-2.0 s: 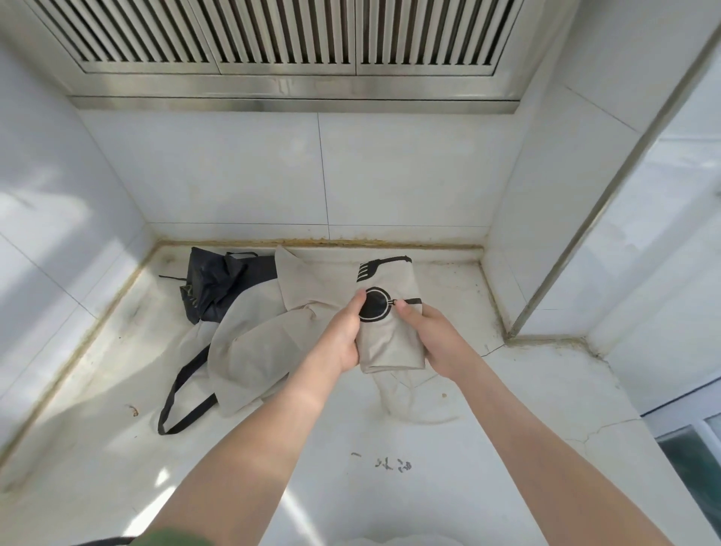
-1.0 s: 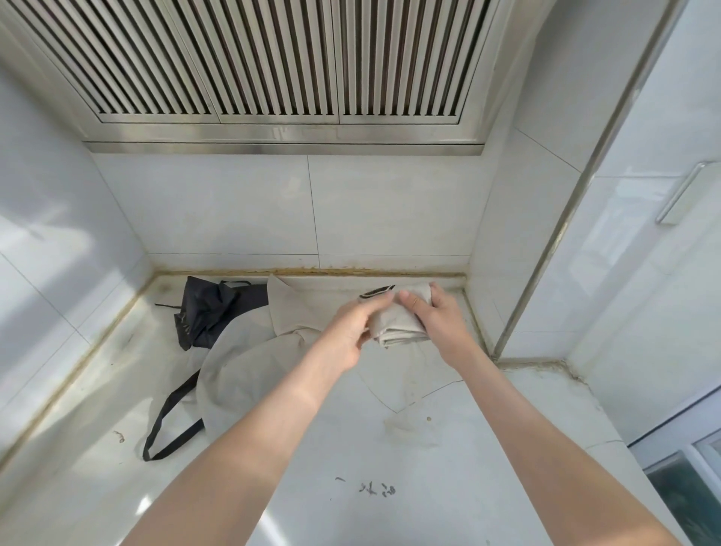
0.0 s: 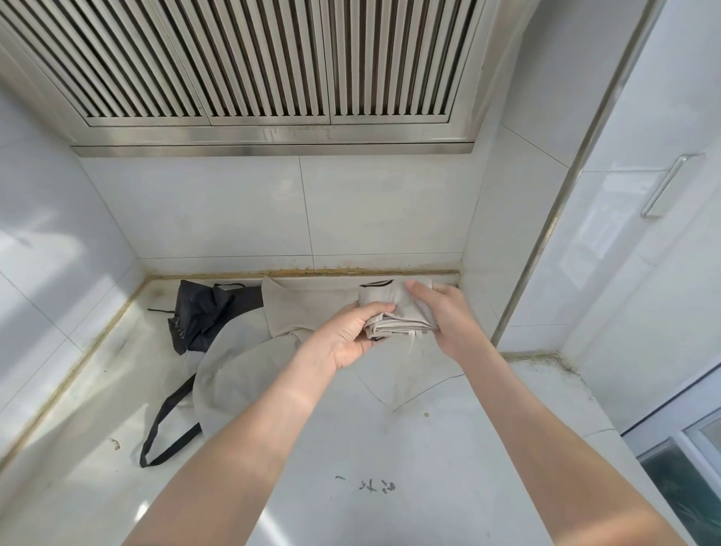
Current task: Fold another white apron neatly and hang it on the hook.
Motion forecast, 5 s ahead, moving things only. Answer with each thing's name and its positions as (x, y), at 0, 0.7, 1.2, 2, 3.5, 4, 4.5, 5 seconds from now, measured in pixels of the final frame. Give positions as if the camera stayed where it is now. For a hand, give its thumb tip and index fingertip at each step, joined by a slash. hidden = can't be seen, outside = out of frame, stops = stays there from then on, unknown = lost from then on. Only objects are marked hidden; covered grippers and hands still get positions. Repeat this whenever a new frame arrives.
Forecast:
white apron with black utensil print: (397, 308) (389, 300) (372, 278) (396, 324) (397, 404) (384, 413) (395, 416) (395, 419)
left hand: (396, 308)/(394, 307) (392, 309)/(394, 313) (373, 283)/(376, 291) (378, 335)/(394, 304) (350, 382)/(352, 396) (397, 360)/(406, 372) (408, 402)/(415, 399) (414, 402)/(421, 427)
right hand: (404, 285)/(401, 293) (413, 284)/(406, 295) (392, 300)/(396, 321) (406, 332)/(414, 343) (398, 398)/(389, 395) (387, 417)/(376, 404) (410, 406)/(407, 407) (409, 377)/(396, 374)

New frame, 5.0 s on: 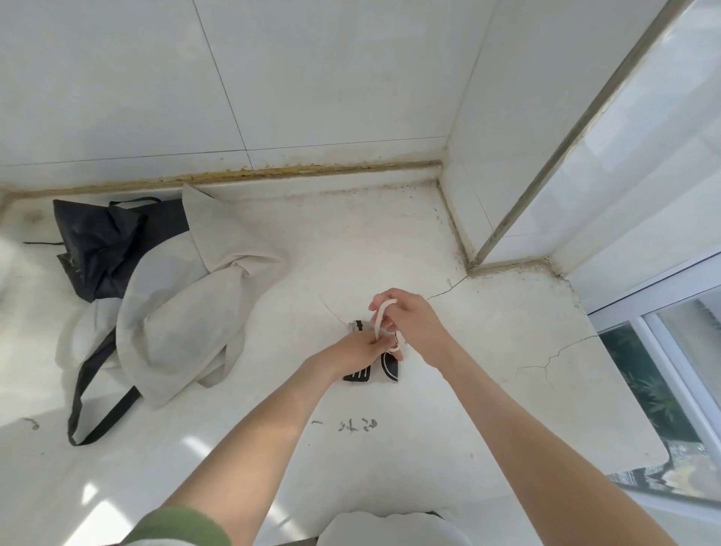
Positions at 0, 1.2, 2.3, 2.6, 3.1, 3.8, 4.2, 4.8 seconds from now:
white apron with black utensil print: (373, 358) (376, 356) (367, 377) (371, 379) (375, 374) (370, 370) (365, 367) (366, 375)
left hand: (393, 334)/(402, 359) (372, 328)/(383, 342) (375, 343)/(378, 353) (378, 346)/(379, 353) (375, 354)/(378, 352) (351, 358)/(370, 353) (344, 360)/(364, 350) (384, 336)/(388, 341)
right hand: (388, 310)/(372, 310) (431, 314)/(430, 309) (373, 364)/(380, 371) (385, 365)/(380, 357) (430, 331)/(431, 330) (414, 365)/(411, 374) (432, 368)/(425, 376) (413, 368)/(417, 374)

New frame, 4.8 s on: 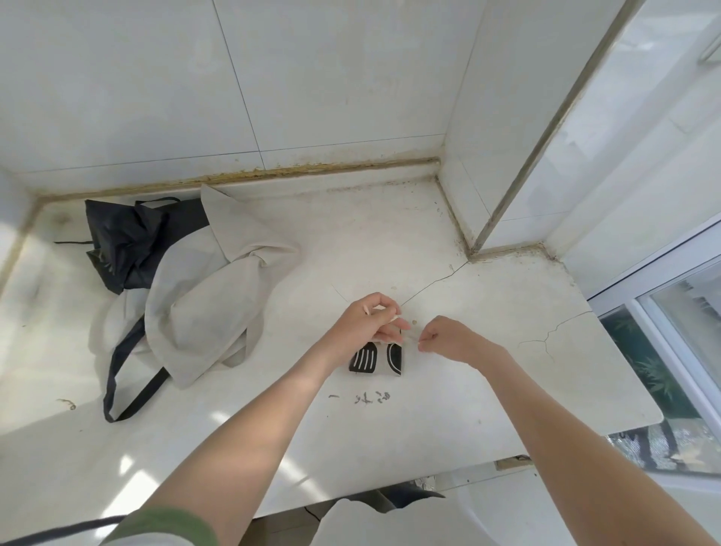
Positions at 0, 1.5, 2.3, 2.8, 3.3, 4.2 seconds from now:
left hand: (394, 311)/(398, 315) (357, 333)/(371, 341) (364, 319)/(372, 326) (384, 316)/(384, 317) (378, 310)/(392, 321) (385, 325)/(401, 335)
right hand: (422, 344)/(425, 350) (399, 326)/(397, 333) (406, 338)/(401, 343) (395, 318)/(389, 326) (400, 325)/(390, 326) (402, 340)/(391, 308)

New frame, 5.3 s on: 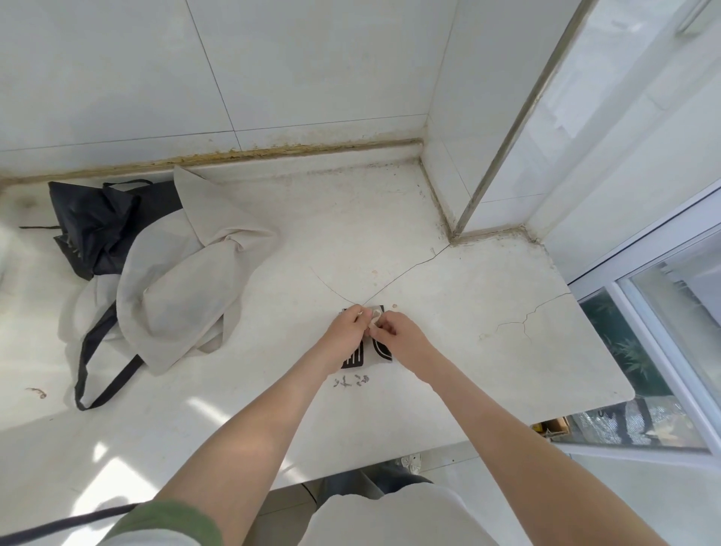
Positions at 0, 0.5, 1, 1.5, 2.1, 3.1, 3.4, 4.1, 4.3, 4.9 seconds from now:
white apron with black utensil print: (368, 340) (365, 345) (363, 336) (359, 324) (344, 304) (706, 249) outside hidden hidden hidden
left hand: (367, 309)/(374, 323) (374, 326)/(383, 331) (352, 313)/(354, 305) (338, 317)/(338, 326) (336, 296)/(319, 297) outside/(696, 218) outside unknown
right hand: (372, 328)/(375, 333) (378, 328)/(376, 336) (368, 313)/(371, 330) (386, 318)/(391, 324) (367, 296)/(364, 288) outside outside unknown

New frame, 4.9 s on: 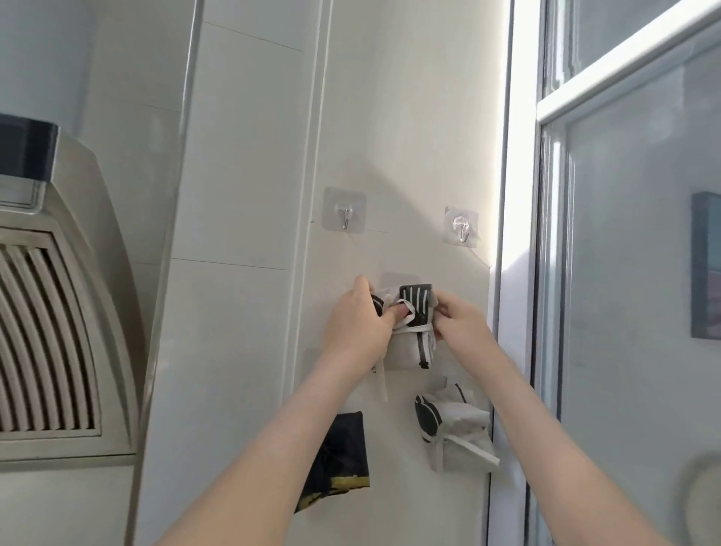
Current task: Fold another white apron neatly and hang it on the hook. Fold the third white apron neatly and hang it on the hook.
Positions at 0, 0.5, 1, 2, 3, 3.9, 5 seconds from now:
white apron with black utensil print: (408, 326) (400, 337) (404, 348) stops
left hand: (406, 298)/(375, 299) (375, 343)/(365, 338) (270, 389)/(288, 369) outside outside unknown
right hand: (429, 312)/(409, 304) (384, 364)/(396, 318) (313, 394)/(313, 352) outside outside unknown

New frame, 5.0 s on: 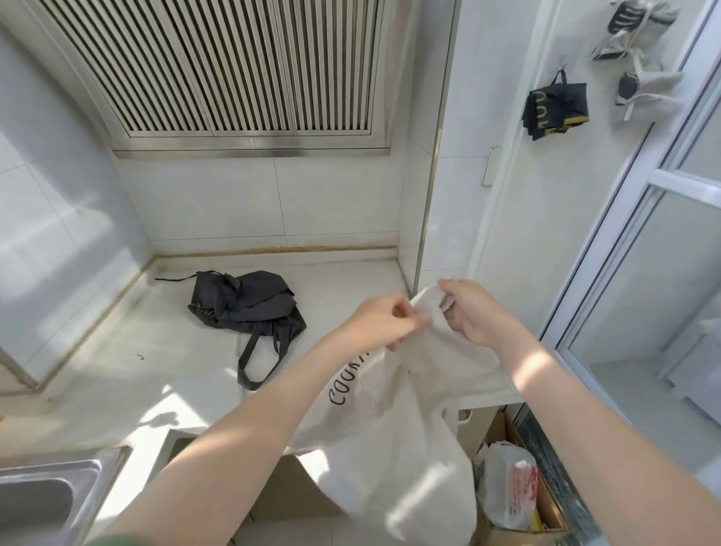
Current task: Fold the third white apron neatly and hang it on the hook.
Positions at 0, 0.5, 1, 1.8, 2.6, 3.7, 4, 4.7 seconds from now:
white apron with COOKING lettering: (400, 417) (425, 417) (395, 402) (390, 387) (367, 423) (328, 425) (348, 423) (357, 410)
left hand: (428, 315)/(410, 317) (434, 316)/(425, 313) (367, 339)/(390, 310) (334, 328)/(334, 334) (379, 316)/(384, 314) (358, 322)/(346, 335) (342, 356)/(336, 354) (284, 343)/(294, 337)
right hand: (437, 285)/(430, 292) (452, 282)/(443, 286) (439, 337)/(440, 345) (427, 299)/(433, 306) (375, 330)/(372, 313) (364, 337)/(367, 336) (385, 321)/(391, 327) (428, 324)/(428, 326)

